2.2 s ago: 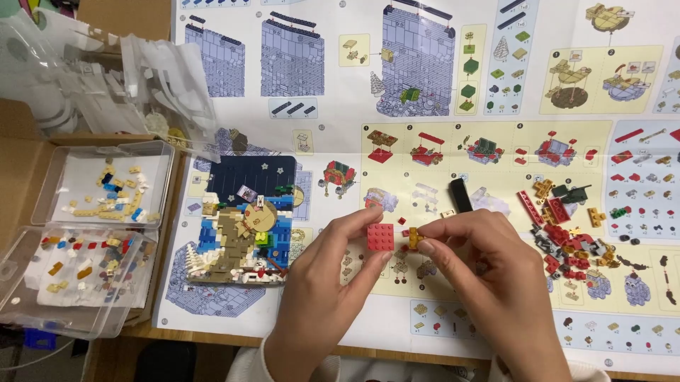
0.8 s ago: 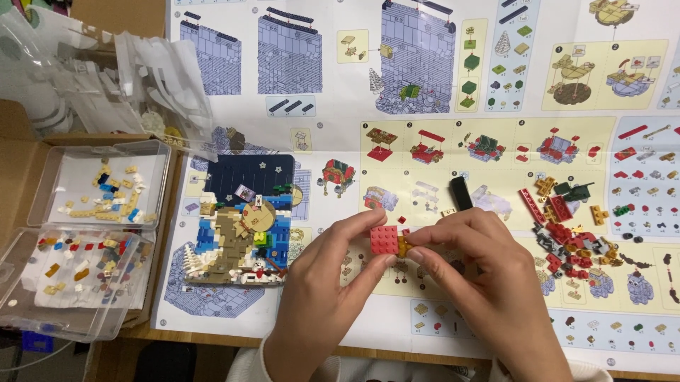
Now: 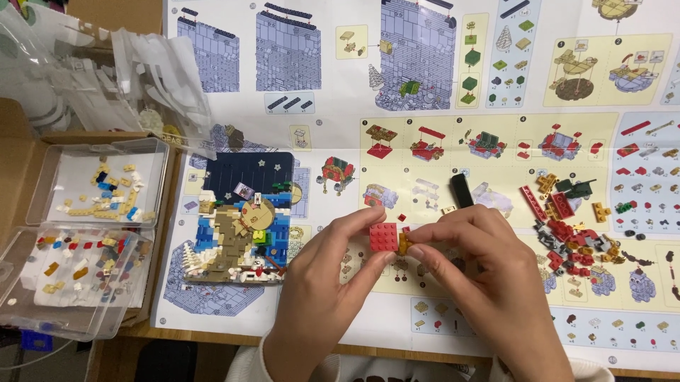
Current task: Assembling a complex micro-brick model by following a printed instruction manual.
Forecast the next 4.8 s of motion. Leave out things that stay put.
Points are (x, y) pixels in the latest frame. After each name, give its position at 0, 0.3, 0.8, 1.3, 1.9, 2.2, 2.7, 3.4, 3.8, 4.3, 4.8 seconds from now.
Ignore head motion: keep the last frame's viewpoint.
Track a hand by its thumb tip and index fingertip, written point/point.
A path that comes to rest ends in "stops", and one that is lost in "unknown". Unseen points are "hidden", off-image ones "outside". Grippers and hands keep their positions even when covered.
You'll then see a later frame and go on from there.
left hand: (388, 256)/(377, 212) (388, 256)/(377, 212) (388, 256)/(377, 212) (388, 256)/(379, 213) (389, 257)/(380, 213) (387, 256)/(385, 243) (390, 253)/(389, 233) (390, 252)/(389, 234) (390, 255)/(390, 235) (393, 255)/(392, 238) (394, 256)/(393, 240)

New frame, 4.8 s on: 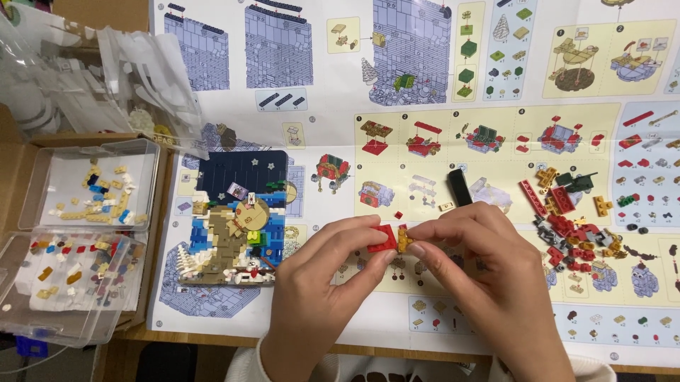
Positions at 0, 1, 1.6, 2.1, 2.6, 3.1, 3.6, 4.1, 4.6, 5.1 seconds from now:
small gold plate: (403, 239) (397, 249) (393, 249) (392, 248) (389, 245) (386, 244) (391, 244) (394, 242) (383, 240) (384, 240)
left hand: (389, 255)/(387, 240) (394, 268)/(367, 233) (394, 271)/(373, 230) (381, 258)/(373, 233) (382, 254)/(388, 237) (381, 251)/(382, 236) (385, 250)/(386, 237) (389, 252)/(386, 232) (380, 249)/(373, 225) (381, 253)/(372, 228)
right hand: (416, 247)/(410, 236) (413, 255)/(405, 241) (409, 256)/(403, 248) (407, 256)/(405, 246) (404, 253)/(400, 242) (401, 254)/(392, 243) (404, 253)/(398, 251) (408, 252)/(404, 251) unknown

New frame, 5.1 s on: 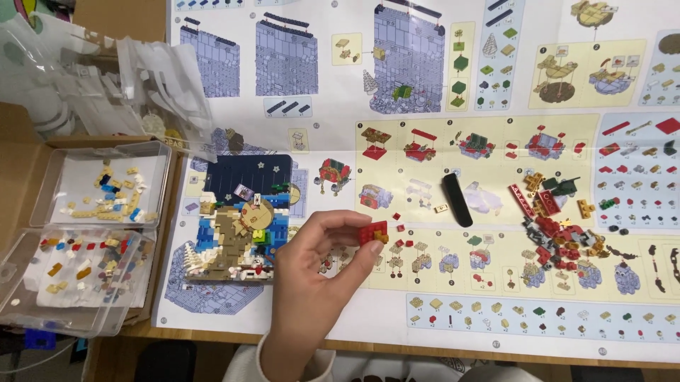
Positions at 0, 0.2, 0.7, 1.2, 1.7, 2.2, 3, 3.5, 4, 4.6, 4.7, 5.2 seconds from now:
red square plate: (372, 233) (364, 223) (370, 221) (376, 226) (378, 227) (380, 226) (379, 226) (379, 229) (377, 225) (382, 226) (383, 227) (386, 235)
small gold plate: (379, 236) (371, 227) (377, 226) (384, 231) (384, 232) (386, 231) (384, 232) (385, 233) (385, 230) (384, 232) (385, 232) (392, 240)
left hand: (377, 247)/(368, 224) (370, 237)/(360, 216) (373, 234)/(364, 207) (384, 242)/(368, 212) (383, 240)/(369, 212) (384, 241)/(369, 214) (384, 240)/(369, 214) (384, 242)/(369, 220) (384, 239)/(365, 210) (377, 233)/(367, 213) (376, 233)/(367, 215) (380, 240)/(363, 225)
right hand: (571, 341)/(573, 347) (482, 277)/(466, 273) (389, 241)/(381, 238) (395, 240)/(389, 249) (394, 242)/(392, 249) (397, 241)/(392, 252) (393, 239)/(389, 252) (393, 245)/(390, 252) (397, 239)/(389, 241) (387, 245)/(387, 242) (387, 246)/(385, 249) (390, 249)/(389, 258)

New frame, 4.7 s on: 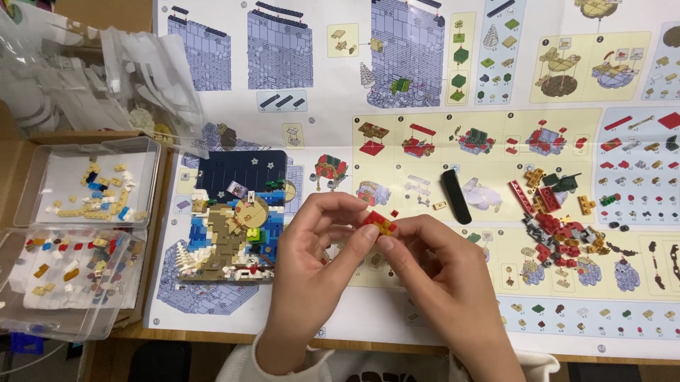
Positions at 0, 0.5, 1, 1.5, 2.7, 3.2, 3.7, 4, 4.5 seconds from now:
red square plate: (380, 223) (383, 231) (382, 228) (451, 231) (418, 247) (388, 224) (387, 227) stops
small gold plate: (382, 228) (390, 237) (394, 237) (458, 234) (425, 248) (394, 229) stops
small gold plate: (586, 205) (586, 205) (586, 205) (586, 205) (586, 205) (575, 199) (610, 198) (532, 212) (398, 237)
left hand: (373, 229)/(364, 211) (377, 237)/(359, 222) (382, 232)/(388, 233) (368, 228)/(386, 213) (411, 270)/(423, 230) (380, 244)/(380, 198) (379, 247)/(383, 208) (378, 246)/(387, 215) (375, 243)/(387, 209)
right hand: (384, 243)/(382, 245) (388, 246)/(386, 255) (389, 249)/(386, 251) (450, 243)/(443, 244) (479, 262)/(473, 231) (590, 205)/(603, 197) (603, 205)/(616, 205) (439, 242)/(440, 229) (413, 242)/(414, 224)

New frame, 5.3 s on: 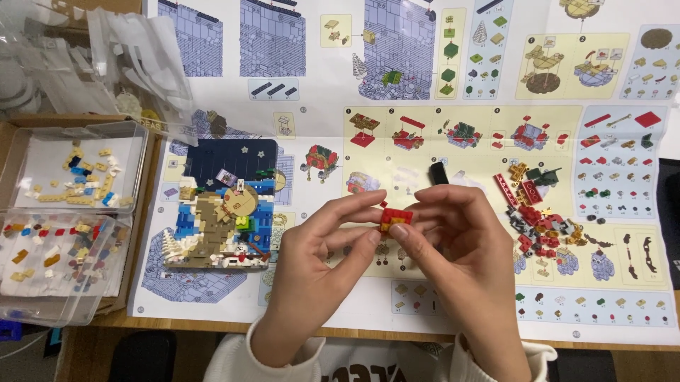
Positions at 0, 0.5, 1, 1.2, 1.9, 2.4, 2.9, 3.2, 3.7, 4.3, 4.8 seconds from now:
red square plate: (396, 218) (391, 218) (399, 181) (396, 193) (392, 193) (396, 194) (391, 190) (380, 192) (381, 191) (342, 180) (330, 175)
small gold plate: (396, 222) (391, 222) (391, 214) (390, 210) (389, 198) (396, 197) (389, 194) (386, 194) (382, 195) (342, 181) (327, 179)
small gold plate: (386, 227) (380, 226) (385, 188) (383, 198) (382, 201) (381, 198) (381, 196) (381, 198) (380, 201) (352, 188) (339, 186)
left hand: (378, 237)/(382, 196) (380, 235)/(371, 185) (387, 196)/(380, 164) (384, 207)/(377, 171) (387, 209)/(372, 172) (373, 207)/(376, 175) (383, 211)/(374, 177) (372, 200)/(360, 178) (381, 209)/(363, 173) (340, 190)/(331, 166) (325, 191)/(312, 173)
right hand: (396, 229)/(418, 201) (388, 229)/(384, 216) (394, 192)/(393, 189) (391, 202)/(388, 202) (398, 203)/(385, 196) (390, 206)/(387, 199) (394, 199)/(377, 188) (388, 206)/(374, 195) (398, 204)/(389, 196) (550, 219)/(551, 197) (441, 207)/(436, 188)

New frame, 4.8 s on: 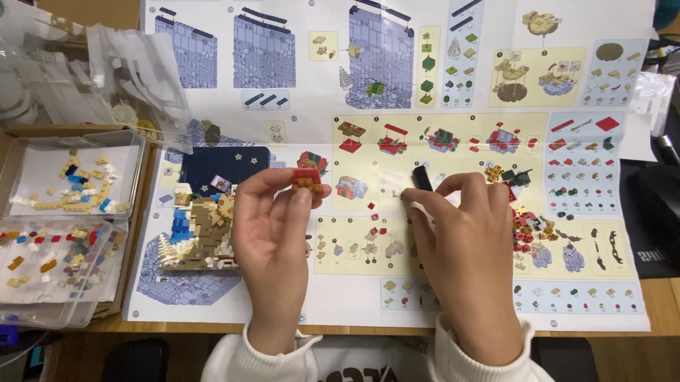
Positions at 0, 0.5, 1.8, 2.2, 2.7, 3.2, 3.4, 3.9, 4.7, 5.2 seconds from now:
red square plate: (307, 179) (363, 209) (368, 208) (368, 208) (365, 208) (366, 212) (370, 216) (362, 204) (362, 208) (339, 193)
small gold plate: (305, 183) (365, 210) (370, 211) (372, 212) (368, 212) (366, 210) (365, 209) (363, 206) (362, 210) (339, 195)
small gold plate: (314, 188) (369, 215) (365, 215) (366, 215) (363, 216) (362, 221) (366, 225) (362, 211) (364, 216) (342, 201)
small tan plate: (404, 195) hidden (373, 203) (376, 203) (371, 205) (367, 202) (365, 200) (361, 197) (362, 199) (337, 184)
left hand: (302, 194)/(290, 177) (362, 217)/(365, 195) (366, 221)/(357, 191) (369, 223)/(357, 193) (368, 222)/(355, 190) (373, 226)/(359, 190) (378, 232)/(363, 194) (363, 220)/(349, 188) (370, 231)/(358, 192) (349, 211)/(330, 182)
right hand: (414, 208)/(409, 191) (382, 206)/(376, 193) (386, 205)/(384, 203) (383, 206)/(368, 190) (378, 208)/(366, 194) (377, 210)/(366, 213) (378, 214)/(373, 218) (422, 191)/(384, 183) (566, 232)/(554, 209) (507, 207)/(501, 191)

